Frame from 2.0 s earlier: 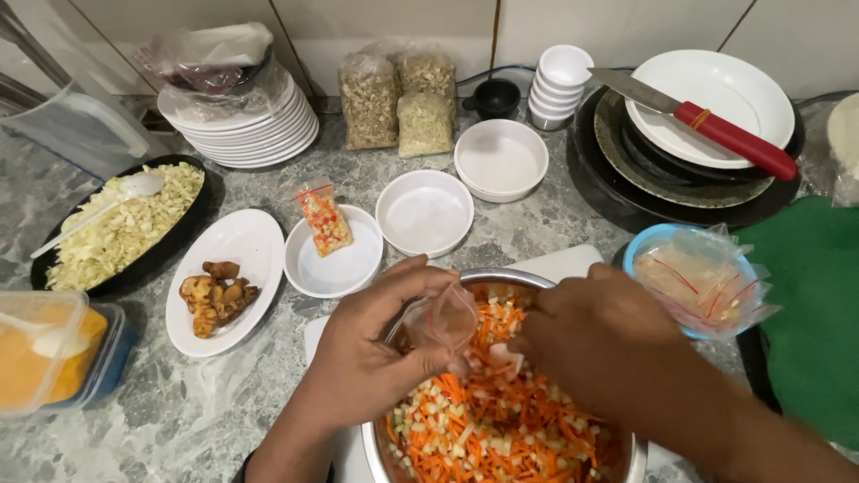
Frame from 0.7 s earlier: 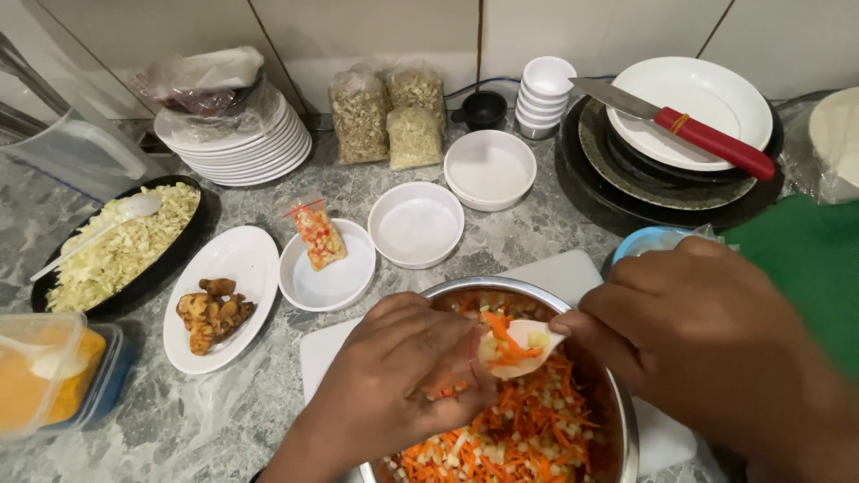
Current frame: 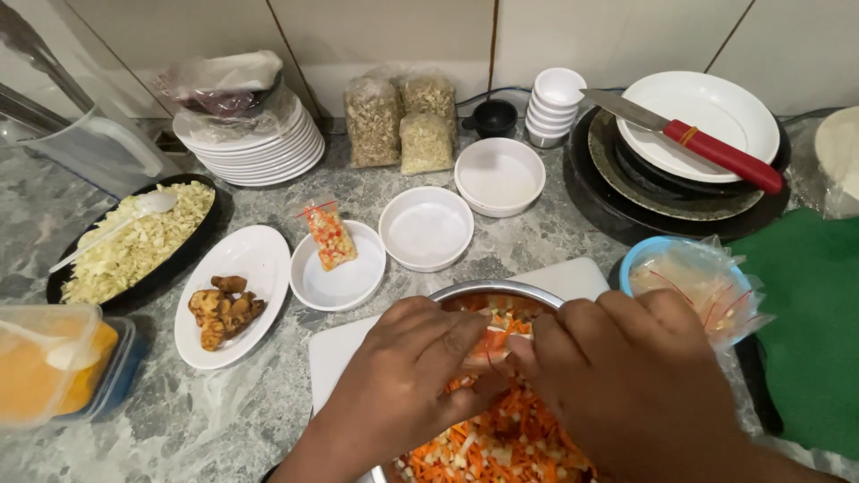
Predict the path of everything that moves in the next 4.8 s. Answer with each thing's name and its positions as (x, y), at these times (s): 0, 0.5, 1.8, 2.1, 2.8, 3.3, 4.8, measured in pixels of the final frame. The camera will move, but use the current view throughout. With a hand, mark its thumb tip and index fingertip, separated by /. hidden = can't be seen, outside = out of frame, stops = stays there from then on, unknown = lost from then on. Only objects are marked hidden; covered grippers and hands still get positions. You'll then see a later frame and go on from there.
small clear zip bag with red seal: (481, 354) (478, 358) (463, 370) (464, 380) (460, 379) (457, 387) (455, 363)
white plastic spoon: (502, 335) (509, 344) (489, 348) (492, 362) (517, 354) (525, 354) (544, 355)
left hand: (491, 378)/(483, 321) (483, 365)/(486, 322) (492, 381)/(491, 322) (497, 414)/(495, 317) (497, 402)/(498, 343) (510, 431)/(503, 353) (488, 394)/(487, 331)
right hand: (512, 338)/(552, 343) (494, 350)/(541, 336) (549, 340)/(530, 333) (542, 344)/(530, 338) (471, 361)/(581, 357) (460, 384)/(603, 352) (570, 339)/(578, 337)

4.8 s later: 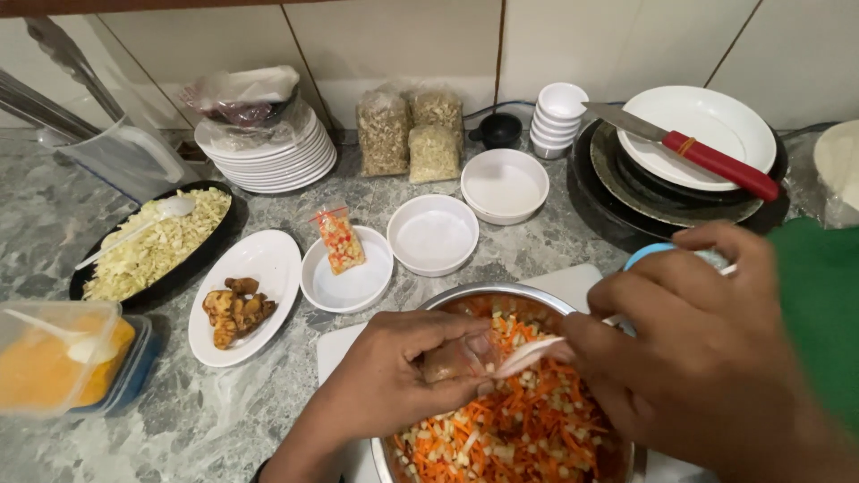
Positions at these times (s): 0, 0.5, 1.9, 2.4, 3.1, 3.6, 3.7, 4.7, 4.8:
small clear zip bag with red seal: (459, 358) (462, 370) (440, 340) (444, 323) (436, 312) (443, 315) (443, 317) (451, 325) (451, 324)
white plastic spoon: (544, 347) (554, 352) (538, 365) (503, 348) (474, 341) (489, 356) (500, 356) (542, 368) (539, 369)
left hand: (491, 388)/(490, 327) (481, 400)/(486, 338) (459, 362)/(454, 302) (461, 340)/(452, 286) (447, 320)/(430, 266) (458, 335)/(432, 285) (458, 338)/(437, 278) (466, 353)/(462, 288) (466, 355)/(461, 286)
right hand: (569, 332)/(576, 331) (560, 342)/(595, 339) (559, 371)/(557, 343) (534, 335)/(535, 335) (500, 350)/(509, 346) (517, 366)/(534, 364) (524, 366)/(547, 361) (560, 356)/(570, 358) (552, 356)/(564, 355)

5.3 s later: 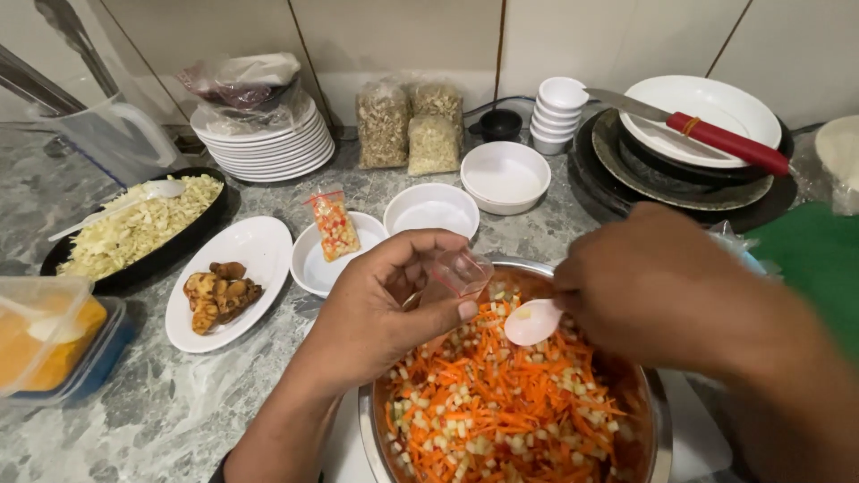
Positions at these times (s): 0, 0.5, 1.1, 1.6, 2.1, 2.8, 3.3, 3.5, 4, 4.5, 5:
small clear zip bag with red seal: (454, 282) (453, 287) (472, 323) (459, 331) (468, 316) (459, 280) stops
white plastic spoon: (542, 317) (534, 352) (564, 295) (503, 306) (532, 276) (510, 380) (469, 435) (511, 342) (521, 342) (515, 301) (498, 354)
left hand: (472, 307)/(465, 244) (473, 315)/(468, 253) (502, 355)/(508, 286) (503, 356)/(513, 291) (501, 343)/(508, 273) (483, 298)/(474, 240) (481, 300)/(476, 243) stops
right hand: (578, 303)/(584, 311) (552, 322)/(565, 338) (599, 278)/(616, 288) (481, 309)/(569, 305) (571, 302)/(611, 288) (556, 391)/(558, 389) (500, 416)/(524, 415) (560, 338)/(545, 327) (571, 340)/(583, 335) (579, 310)/(572, 299) (546, 358)/(561, 361)

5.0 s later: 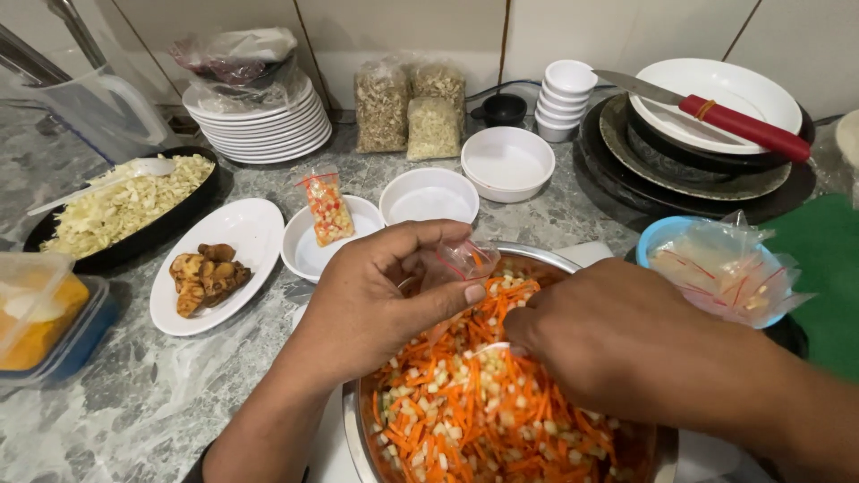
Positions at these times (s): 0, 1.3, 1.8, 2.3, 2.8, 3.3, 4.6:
small clear zip bag with red seal: (458, 271) (471, 299) (469, 303) (467, 310) (471, 314) (479, 302) (469, 289)
white plastic spoon: (494, 347) (569, 280) (501, 295) (514, 294) (519, 296) (499, 288) (548, 236)
left hand: (476, 293)/(472, 234) (491, 326)/(495, 258) (495, 328)/(508, 264) (498, 334)/(518, 271) (499, 341)/(518, 271) (496, 334)/(513, 263) (497, 324)/(497, 270)
right hand: (545, 353)/(560, 357) (609, 281)/(618, 271) (555, 311)/(537, 283) (552, 330)/(540, 316) (558, 334)/(486, 312) (549, 301)/(525, 266) (603, 265)/(595, 221)

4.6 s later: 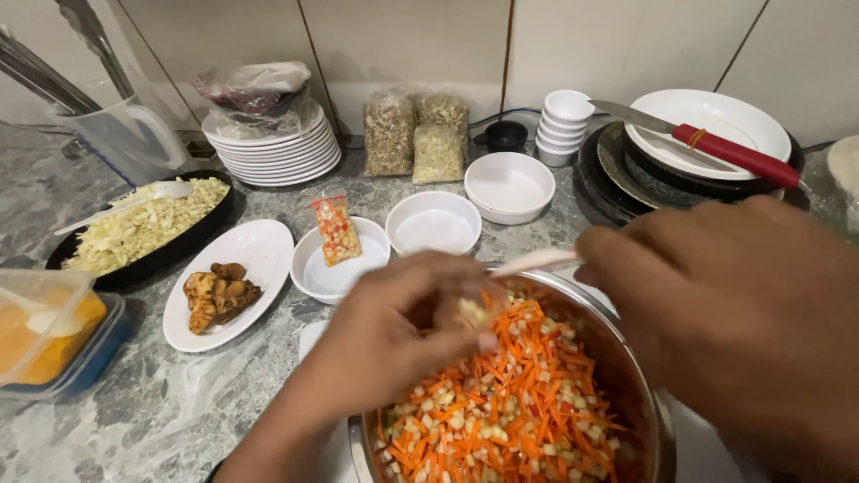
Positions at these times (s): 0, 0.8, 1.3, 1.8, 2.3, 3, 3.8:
small clear zip bag with red seal: (468, 309) (451, 290) (448, 281) (445, 286) (457, 286) (481, 327) (475, 325)
white plastic spoon: (544, 259) (483, 322) (455, 390) (471, 392) (552, 365) (520, 316) (501, 312)
left hand: (495, 342)/(495, 291) (463, 312)/(453, 251) (460, 302)/(447, 229) (462, 309)/(447, 250) (484, 325)/(453, 232) (506, 364)/(494, 254) (494, 356)/(491, 255)
right hand: (595, 287)/(586, 245) (530, 337)/(519, 324) (511, 399)/(492, 388) (521, 392)/(511, 395) (579, 347)/(562, 352) (591, 329)/(574, 325) (530, 295)/(562, 331)

